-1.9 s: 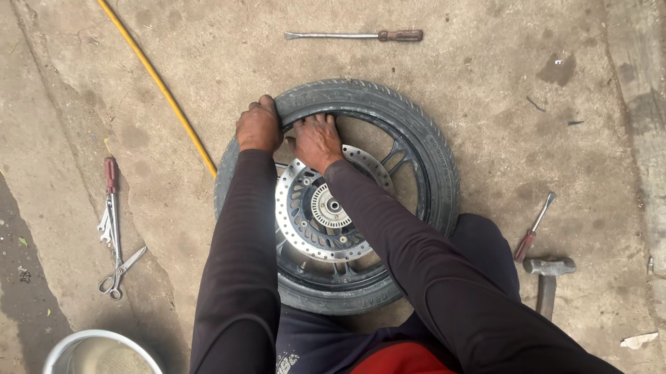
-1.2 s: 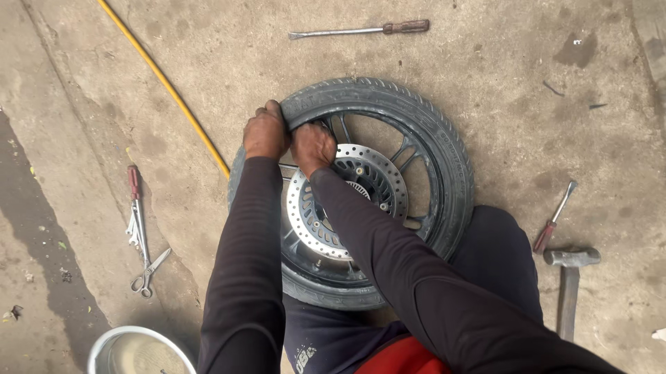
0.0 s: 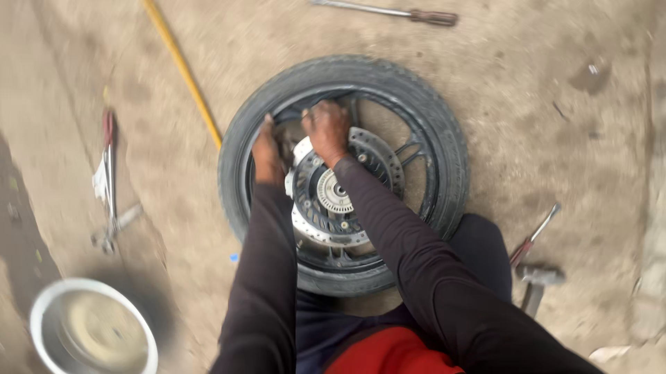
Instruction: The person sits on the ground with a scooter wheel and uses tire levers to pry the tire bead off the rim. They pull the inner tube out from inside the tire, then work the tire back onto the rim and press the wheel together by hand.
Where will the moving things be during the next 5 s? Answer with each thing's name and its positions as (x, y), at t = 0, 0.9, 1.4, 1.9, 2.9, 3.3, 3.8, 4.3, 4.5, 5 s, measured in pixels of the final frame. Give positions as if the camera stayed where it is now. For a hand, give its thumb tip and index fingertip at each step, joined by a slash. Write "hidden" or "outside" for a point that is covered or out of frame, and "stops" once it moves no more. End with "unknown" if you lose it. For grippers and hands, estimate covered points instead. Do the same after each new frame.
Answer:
scooter wheel with tire and brake disc: (340, 190) (345, 183) (345, 187) (347, 185) (346, 168) (343, 192) stops
black inner tube with blue stripe: hidden (312, 105) (326, 117) (326, 122) (346, 185) (327, 182) (338, 192) (345, 217) (363, 248) (368, 255)
left hand: (273, 108)/(277, 123) (292, 102)/(292, 114) (346, 163)/(332, 142) (348, 162)/(329, 139) (394, 180)/(366, 143) (374, 222)/(364, 200) (364, 210)/(345, 198) (365, 243)/(348, 234) (368, 286)/(346, 275) (361, 280)/(347, 272)
right hand: (303, 110)/(311, 114) (315, 71)/(315, 79) (337, 115)/(340, 123) (346, 129)/(354, 104) (382, 264)/(387, 232) (419, 239)/(425, 221) (399, 130)/(398, 139) (413, 160)/(413, 165) (427, 201)/(429, 211) (408, 247)/(413, 214)

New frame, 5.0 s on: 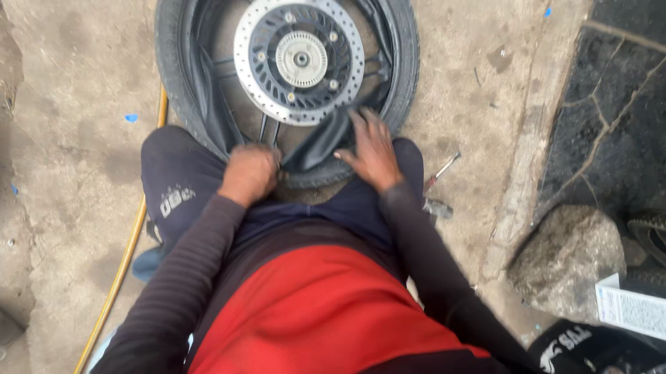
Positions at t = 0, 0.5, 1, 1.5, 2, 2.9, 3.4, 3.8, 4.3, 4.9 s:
scooter wheel with tire and brake disc: (301, 59) (301, 59) (298, 60) (302, 63) (302, 62) (309, 67) (304, 69) (302, 66) (298, 69) (292, 69)
black inner tube with blue stripe: (297, 158) (272, 106) (326, 148) (329, 173) (312, 156) (358, 198) (355, 229) (340, 209) (339, 209) (319, 210)
left hand: (286, 174)/(273, 163) (288, 75)/(276, 53) (307, 123)/(300, 57) (312, 153)/(304, 118) (186, 63)/(160, 67) (207, 55)/(177, 60) (224, 53)/(208, 56) (369, 116)/(341, 112) (372, 134)/(360, 132) (334, 172)/(330, 162)
right hand: (340, 152)/(354, 115) (313, 106)/(314, 95) (355, 173)/(362, 166) (334, 200)/(339, 181) (173, 50)/(200, 38) (285, 181)/(288, 159) (408, 112)/(418, 123) (347, 146)/(353, 142) (413, 67)/(412, 76) (398, 46)/(417, 60)

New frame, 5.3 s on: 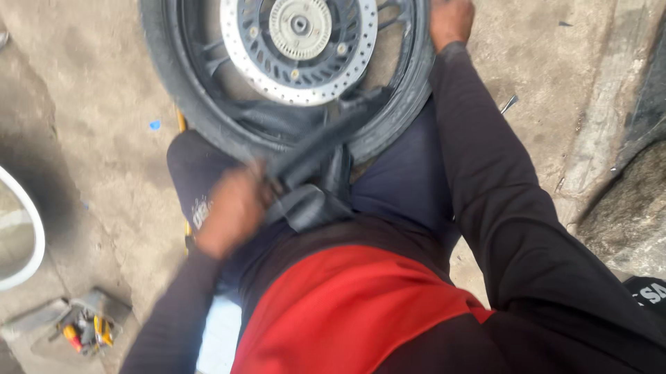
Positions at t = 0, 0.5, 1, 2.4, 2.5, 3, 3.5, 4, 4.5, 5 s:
scooter wheel with tire and brake disc: (299, 27) (300, 21) (300, 19) (294, 18) (294, 18) (294, 18) (294, 18) (313, 10) (328, 2) (314, 19)
black inner tube with blue stripe: (297, 177) (271, 126) (279, 139) (222, 129) (223, 122) (253, 60) (230, 13) (220, 26) (217, 33) (271, 16)
left hand: (270, 184)/(265, 166) (356, 125)/(350, 98) (359, 126)/(357, 120) (190, 177)/(130, 163) (215, 182)/(175, 167) (359, 177)/(346, 159) (229, 114)/(222, 98) (318, 168)/(312, 130) (331, 151)/(322, 123) (228, 101)/(226, 85)

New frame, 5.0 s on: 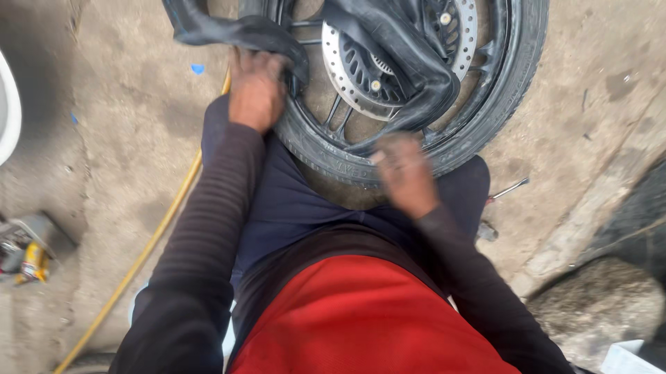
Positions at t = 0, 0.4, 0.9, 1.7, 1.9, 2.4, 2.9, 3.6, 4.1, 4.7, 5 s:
black inner tube with blue stripe: (359, 21) (346, 6) (345, 15) outside outside outside outside outside stops
left hand: (280, 80)/(285, 64) (293, 80)/(267, 65) (275, 55)/(234, 43) (283, 50)/(232, 47) (283, 49)/(231, 47) (281, 50)/(228, 46) (280, 51)/(232, 47) stops
right hand: (380, 158)/(383, 147) (299, 84)/(299, 87) (294, 84)/(301, 71) (296, 83)/(297, 68) (297, 82)/(296, 71) (296, 81)/(298, 71) (297, 84)/(295, 70) (301, 87)/(303, 63) (302, 85)/(306, 61) (301, 83)/(302, 62) (305, 84)/(307, 64)

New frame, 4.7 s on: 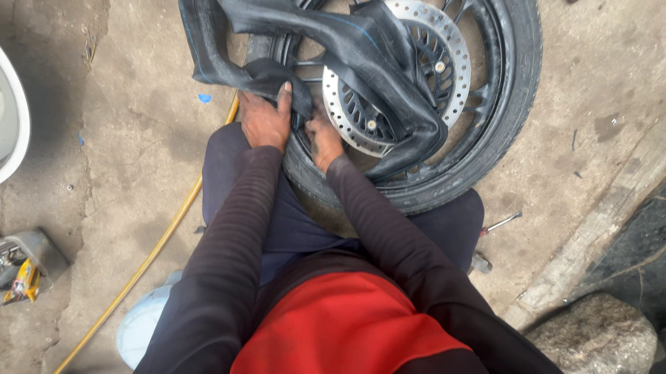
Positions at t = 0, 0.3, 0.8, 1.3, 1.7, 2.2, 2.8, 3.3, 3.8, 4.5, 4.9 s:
left hand: (289, 86)/(243, 83) (288, 87)/(243, 82) (289, 86)/(242, 83) (289, 86)/(247, 82) (290, 86)/(248, 83) (288, 88)/(245, 85) (288, 88)/(246, 81) (287, 89)/(243, 85) (286, 89)/(246, 84) (296, 135)/(244, 100) (298, 140)/(244, 103)
right hand: (305, 115)/(307, 96) (308, 116)/(312, 97) (305, 116)/(312, 89) (306, 118)/(312, 95) (308, 115)/(310, 100) (309, 114)/(310, 94) (307, 118)/(306, 99) (310, 114)/(312, 94) (304, 134)/(310, 115) (311, 136)/(303, 120) (310, 141)/(298, 124)

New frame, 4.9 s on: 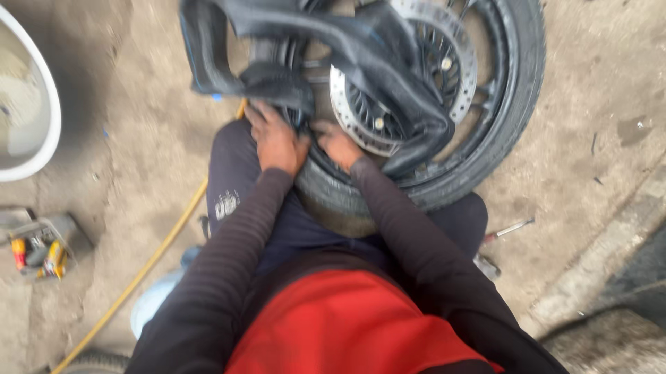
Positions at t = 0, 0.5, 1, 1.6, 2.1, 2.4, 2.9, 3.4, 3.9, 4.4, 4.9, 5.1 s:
black inner tube with blue stripe: (349, 39) (362, 45) (350, 65) (355, 60) (351, 47) (330, 20) (288, 106) (233, 106) (225, 132) (254, 46) (331, 12) outside
black rubber liner piece: hidden hidden hidden (367, 27) (394, 30) (391, 90) (477, 79) outside outside outside hidden hidden
left hand: (307, 137)/(255, 100) (309, 139)/(254, 103) (314, 136)/(262, 99) (367, 156)/(379, 138) (374, 64)/(372, 78) (379, 43)/(389, 48) (271, 120)/(267, 108) (220, 120)/(227, 106) (215, 107)/(242, 90) (267, 63)/(296, 48) (303, 119)/(293, 86) (294, 124)/(278, 101)
right hand: (319, 138)/(309, 122) (362, 202)/(361, 172) (370, 198)/(384, 193) (373, 209)/(393, 186) (409, 53)/(436, 49) (390, 49)/(399, 52) (563, 56)/(556, 42) outside (492, 43)/(508, 24) (321, 222)/(311, 201) (337, 163)/(331, 151) (305, 126)/(310, 115)

